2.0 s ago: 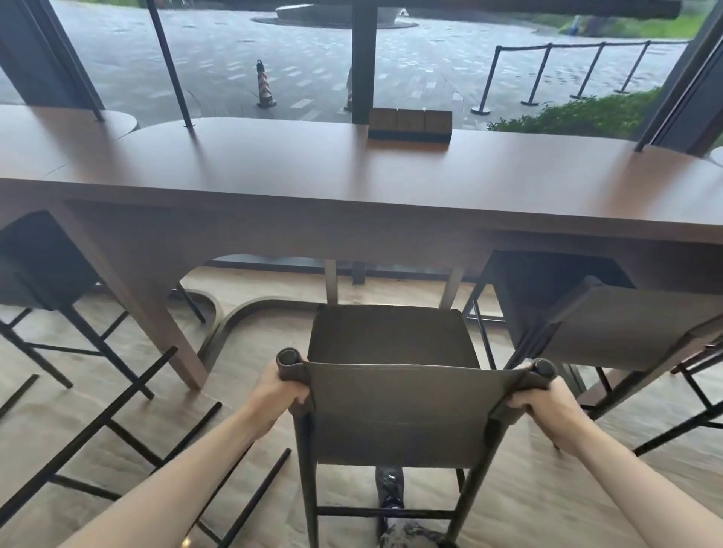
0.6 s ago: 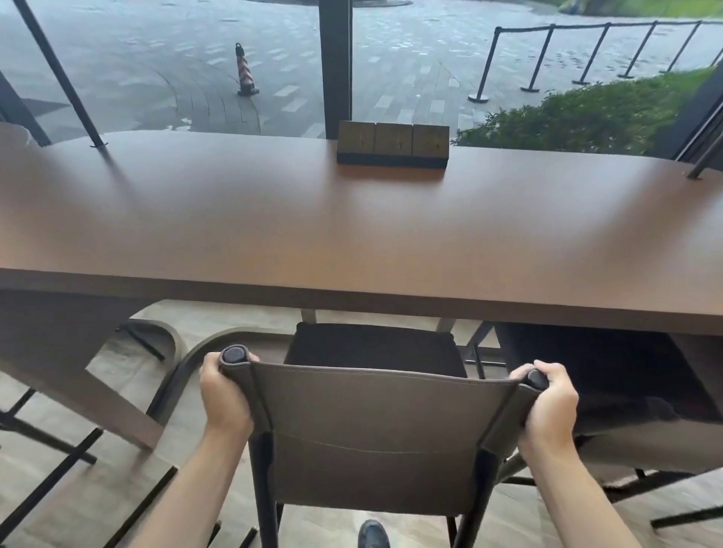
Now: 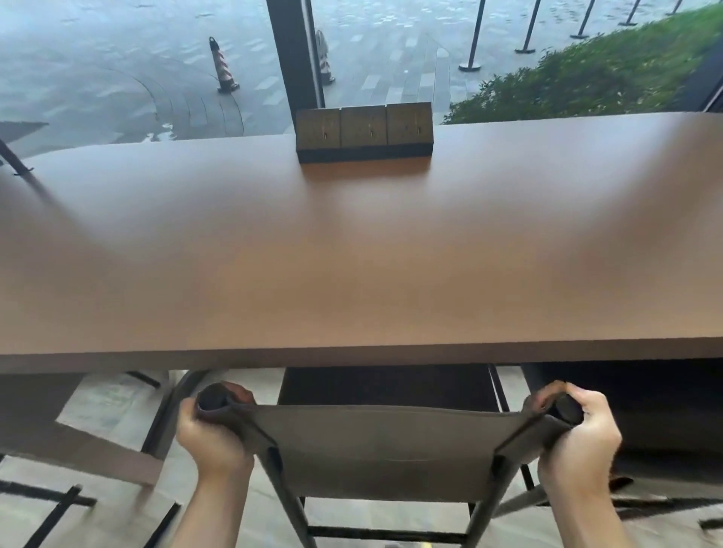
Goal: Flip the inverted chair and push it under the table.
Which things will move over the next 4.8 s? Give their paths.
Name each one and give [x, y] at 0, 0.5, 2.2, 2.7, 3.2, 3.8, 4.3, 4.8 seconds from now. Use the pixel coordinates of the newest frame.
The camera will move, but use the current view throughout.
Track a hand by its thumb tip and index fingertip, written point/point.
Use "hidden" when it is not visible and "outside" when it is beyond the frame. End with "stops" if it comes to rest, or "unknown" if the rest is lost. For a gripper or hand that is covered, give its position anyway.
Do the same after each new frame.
dark brown bar chair with black legs: [386, 441] [389, 456] hidden [397, 449] [399, 454] [392, 468] stops
left hand: [207, 393]/[236, 400] [211, 416]/[241, 427] unknown
right hand: [568, 393]/[545, 410] [572, 419]/[541, 449] unknown

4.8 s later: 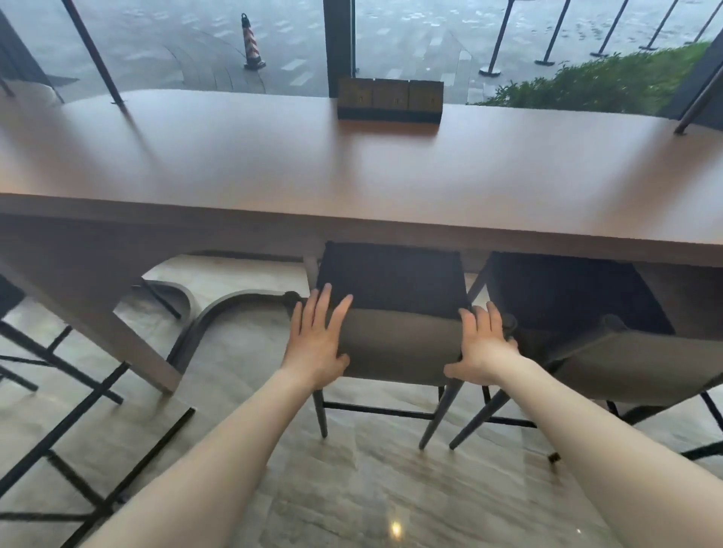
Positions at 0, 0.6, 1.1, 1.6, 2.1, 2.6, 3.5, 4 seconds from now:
dark brown bar chair with black legs: [390, 330] [240, 473] stops
left hand: [346, 353]/[346, 294] outside outside unknown
right hand: [445, 367]/[463, 309] [224, 464]/[205, 394] outside unknown

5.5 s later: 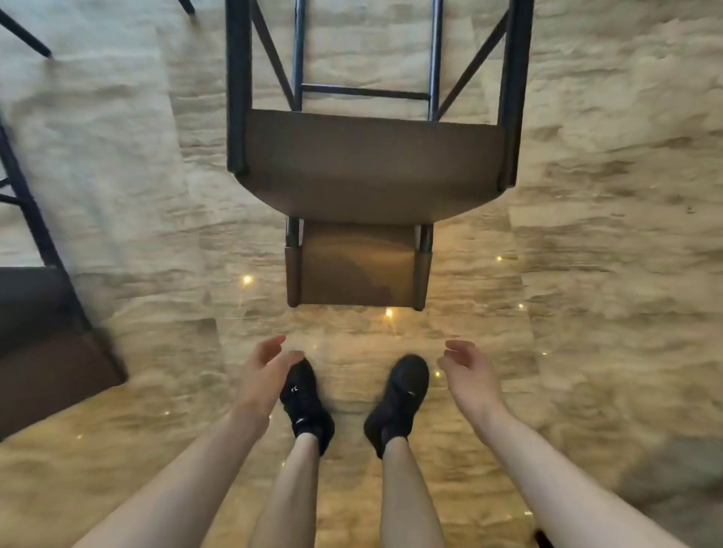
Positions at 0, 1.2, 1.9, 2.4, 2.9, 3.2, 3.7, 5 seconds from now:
dark brown bar chair with black legs: [367, 181] [358, 220] [360, 214] [364, 219] [374, 201] [391, 150] outside hidden
left hand: [303, 351]/[291, 335] [309, 256]/[295, 257] [304, 254]/[296, 257] [298, 259]/[290, 267] [267, 250]/[255, 272] [255, 239]/[236, 270] [207, 151]/[161, 186] unknown
right hand: [443, 354]/[445, 341] [411, 262]/[418, 266] [415, 261]/[417, 268] [430, 267]/[432, 282] [473, 265]/[483, 301] [526, 249]/[540, 294] outside unknown

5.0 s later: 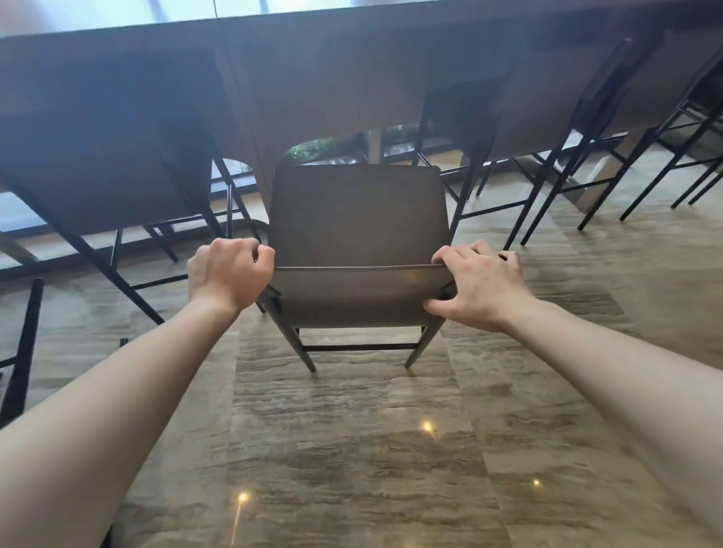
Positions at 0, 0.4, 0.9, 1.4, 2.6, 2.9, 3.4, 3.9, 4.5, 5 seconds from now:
dark brown bar chair with black legs: [359, 271] [351, 226] [345, 194] [347, 186] [356, 160] [349, 169] [344, 142] [342, 103] [348, 83] [360, 71]
left hand: [257, 247]/[252, 273] [266, 197]/[262, 222] [273, 166]/[267, 191] [275, 161]/[269, 184] [302, 195]/[284, 200] [291, 191]/[320, 199] [300, 141]/[318, 150] [280, 88]/[271, 82] [259, 63]/[278, 67] [261, 70]/[280, 56]
right hand: [426, 300]/[435, 263] [441, 228]/[435, 222] [430, 189]/[427, 194] [428, 181]/[425, 187] [404, 170]/[408, 194] [418, 184]/[411, 196] [407, 135]/[405, 144] [401, 82]/[439, 29] [455, 38]/[435, 49] [439, 48]/[429, 44]

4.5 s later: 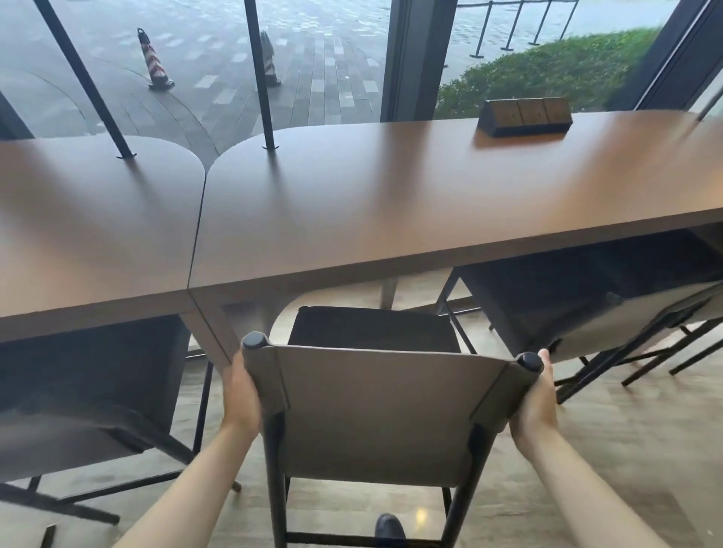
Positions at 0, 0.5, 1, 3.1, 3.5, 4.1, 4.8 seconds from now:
dark brown bar chair with black legs: [375, 407] [392, 358] [403, 328] [413, 351] [416, 358] [419, 351] [426, 346]
left hand: [245, 344]/[272, 351] [251, 328]/[278, 320] [279, 330]/[291, 314] unknown
right hand: [545, 349]/[515, 366] [508, 315]/[496, 318] [504, 283]/[498, 282] [496, 339]/[497, 342] [496, 351]/[498, 352] [492, 335]/[498, 350] [525, 350]/[514, 313]

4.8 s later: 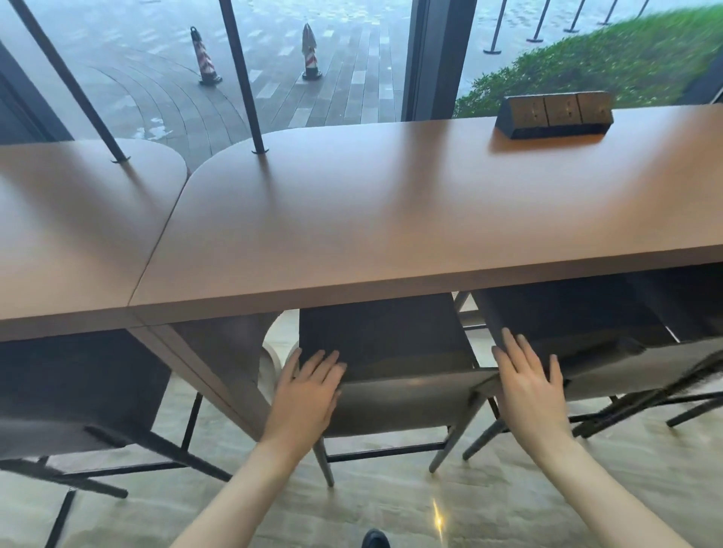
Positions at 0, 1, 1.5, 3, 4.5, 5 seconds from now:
dark brown bar chair with black legs: [392, 379] [400, 421] [400, 421] hidden hidden hidden
left hand: [335, 404]/[340, 373] [331, 541]/[297, 462] unknown
right hand: [506, 395]/[498, 350] [415, 468]/[423, 383] outside unknown

